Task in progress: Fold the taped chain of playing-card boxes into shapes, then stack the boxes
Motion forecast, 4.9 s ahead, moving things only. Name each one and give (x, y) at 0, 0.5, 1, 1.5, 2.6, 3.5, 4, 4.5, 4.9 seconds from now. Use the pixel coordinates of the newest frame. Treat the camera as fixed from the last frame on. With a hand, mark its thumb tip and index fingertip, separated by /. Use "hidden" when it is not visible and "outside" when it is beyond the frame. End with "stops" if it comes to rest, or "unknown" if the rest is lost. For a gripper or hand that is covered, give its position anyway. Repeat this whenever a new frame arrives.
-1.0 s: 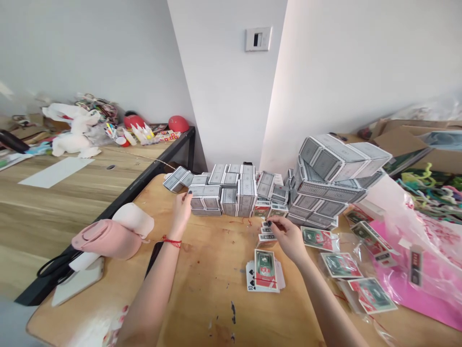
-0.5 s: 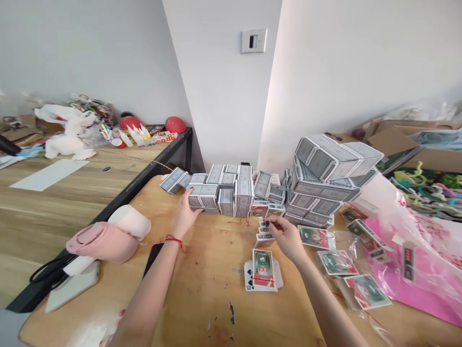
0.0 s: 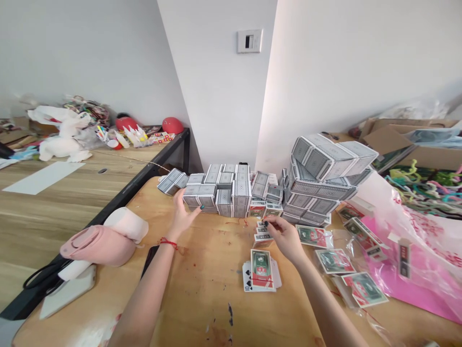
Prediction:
small grey folded playing-card block: (172, 181) (172, 181) (177, 170) (182, 160) (212, 174) (224, 181) (233, 181) stops
left hand: (199, 206)/(186, 188) (237, 207)/(236, 186) unknown
right hand: (268, 225)/(264, 223) (278, 233)/(273, 231) (298, 254)/(294, 252) (294, 262)/(291, 260) (291, 264)/(288, 260) (252, 201)/(250, 193) (292, 235)/(288, 230) (337, 203)/(338, 192) (319, 178)/(324, 143)

